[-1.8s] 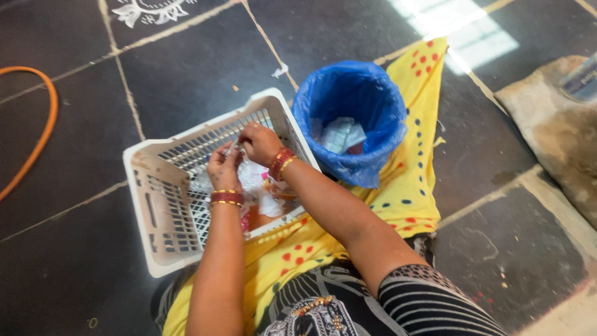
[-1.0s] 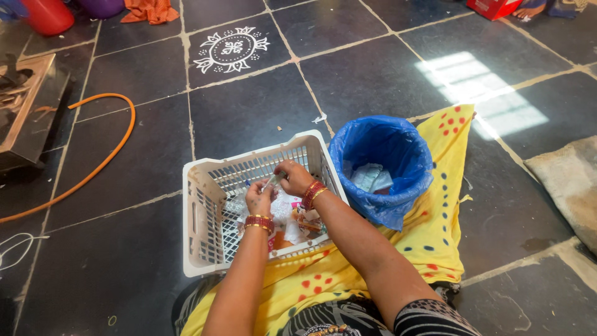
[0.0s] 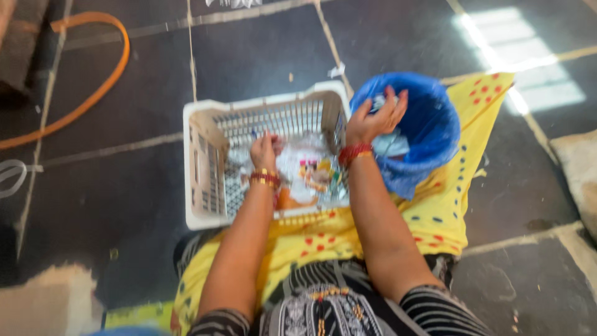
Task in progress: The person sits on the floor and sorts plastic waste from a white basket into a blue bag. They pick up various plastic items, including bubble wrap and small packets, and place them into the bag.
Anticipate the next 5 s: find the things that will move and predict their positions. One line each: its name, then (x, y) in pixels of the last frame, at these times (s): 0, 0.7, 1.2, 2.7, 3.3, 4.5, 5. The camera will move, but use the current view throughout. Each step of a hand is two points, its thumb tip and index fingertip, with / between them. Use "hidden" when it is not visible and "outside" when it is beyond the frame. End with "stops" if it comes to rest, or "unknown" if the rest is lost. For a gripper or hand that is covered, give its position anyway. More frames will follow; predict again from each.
large clear plastic bag: hidden (277, 149) (277, 149) (291, 110) (286, 127) (280, 124) (288, 118)
left hand: (266, 133)/(275, 137) (277, 145)/(274, 136) (262, 183)/(247, 172) (256, 136)/(260, 139) (287, 148)/(285, 134) (287, 142)/(282, 133) (263, 137)/(259, 135)
right hand: (370, 100)/(389, 88) (321, 116)/(316, 114) (316, 122)/(310, 121) (314, 118)/(311, 113) (309, 127)/(313, 109) (298, 132)/(290, 130) (325, 110)/(319, 109)

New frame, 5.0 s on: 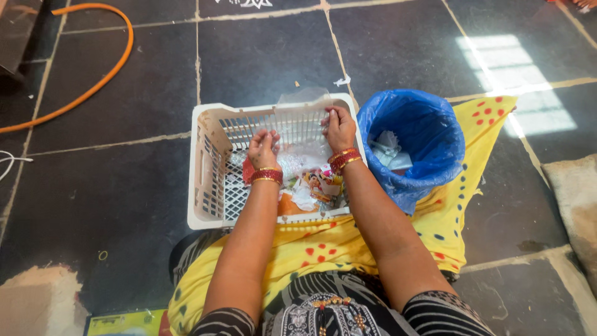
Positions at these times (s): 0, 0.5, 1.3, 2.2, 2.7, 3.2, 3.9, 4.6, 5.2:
large clear plastic bag: (300, 117) (297, 106) (287, 109) (284, 105) (289, 130) (273, 111) (295, 125) (301, 125) (285, 130)
left hand: (269, 134)/(265, 131) (275, 132)/(272, 131) (276, 132)/(277, 128) (270, 130)/(272, 128) (251, 131)/(268, 125) (277, 131)/(267, 116) (291, 134)/(288, 131) (265, 127)/(299, 130) (282, 137)/(282, 127)
right hand: (332, 111)/(326, 109) (340, 109)/(333, 106) (327, 110)/(323, 106) (312, 122)/(310, 118) (320, 127)/(309, 120) (321, 123)/(313, 117) (309, 126)/(310, 126) (325, 129)/(321, 123) (302, 142)/(299, 135)

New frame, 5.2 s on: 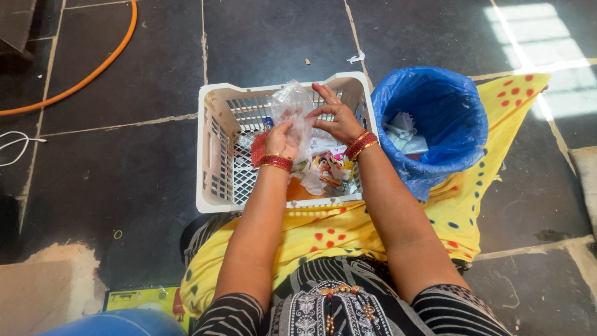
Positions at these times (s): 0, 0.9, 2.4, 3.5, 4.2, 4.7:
large clear plastic bag: (293, 112) (301, 113) (295, 124) (309, 126) (316, 121) (316, 120)
left hand: (290, 119)/(290, 109) (305, 121)/(298, 108) (293, 120)/(284, 114) (305, 125)/(303, 117) (313, 125)/(306, 115) (306, 125)/(304, 115)
right hand: (311, 125)/(307, 118) (314, 117)/(320, 104) (322, 127)/(313, 128) (318, 118)/(312, 114) stops

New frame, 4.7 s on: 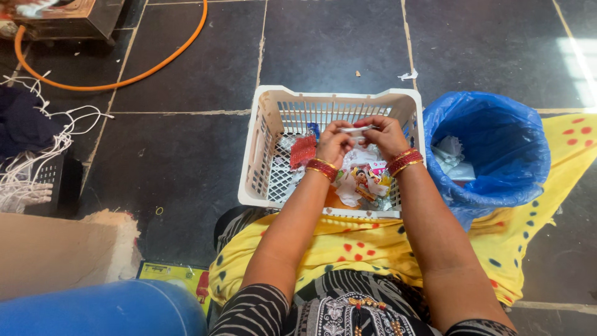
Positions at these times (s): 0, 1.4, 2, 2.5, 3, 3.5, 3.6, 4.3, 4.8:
large clear plastic bag: (356, 133) (408, 89) (449, 151) stops
red bubble wrap piece: (302, 151) (302, 151) (302, 151) (326, 143) (351, 135) (352, 127) (350, 124) (346, 129) (350, 133)
left hand: (347, 136)/(347, 126) (327, 123)/(328, 122) (353, 122)/(353, 121) (313, 155)/(310, 150) (334, 126)/(340, 124) (328, 113)/(329, 111) (339, 118)/(336, 112) (321, 117)/(332, 120) (346, 130)/(339, 115)
right hand: (363, 131)/(357, 124) (415, 105)/(418, 95) (401, 114)/(398, 109) (398, 116)/(394, 111) (367, 126)/(366, 121) (362, 124)/(359, 114) (357, 128)/(356, 117) (368, 126)/(356, 123) (354, 128)/(353, 124)

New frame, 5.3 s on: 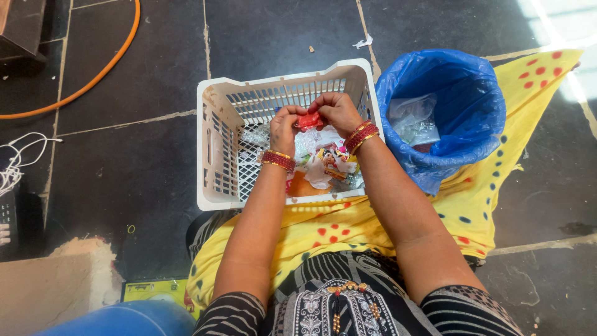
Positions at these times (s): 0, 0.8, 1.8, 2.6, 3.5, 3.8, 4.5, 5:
red bubble wrap piece: (310, 120) (427, 78) (441, 109) stops
small transparent wrapper: (254, 136) (254, 136) hidden (275, 126) (313, 112) stops
left hand: (294, 114)/(301, 111) (294, 115)/(292, 109) (259, 144)/(265, 133) (270, 127)/(270, 123) (315, 119)/(305, 99) (314, 122)/(309, 104) (311, 115)/(308, 111) (313, 117)/(312, 114)
right hand: (318, 109)/(311, 108) (384, 81)/(401, 64) (342, 91)/(337, 86) (336, 92)/(331, 90) (323, 105)/(326, 92) (324, 94)/(323, 90) (322, 107)/(322, 105) (317, 112)/(318, 109)

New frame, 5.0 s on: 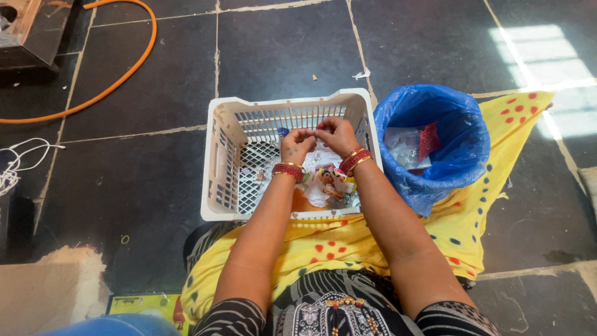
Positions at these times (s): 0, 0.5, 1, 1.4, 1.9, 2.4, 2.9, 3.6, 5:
clear bubble wrap piece: (321, 158) (321, 158) (321, 158) (321, 158) (321, 158) (328, 143) (322, 145) (314, 125) (308, 133)
left hand: (313, 137)/(313, 134) (310, 138)/(310, 134) (300, 134)/(303, 129) (309, 125)/(313, 131) (311, 134)/(309, 128) (313, 155)/(300, 149) (297, 135)/(294, 132) (301, 126)/(300, 126) (304, 135)/(298, 114)
right hand: (317, 133)/(318, 130) (317, 141)/(314, 137) (318, 145)/(308, 139) (324, 127)/(322, 121) (333, 119)/(327, 117) (400, 95)/(423, 84) (328, 128)/(325, 124) (325, 121)/(324, 117) (319, 128)/(320, 119)

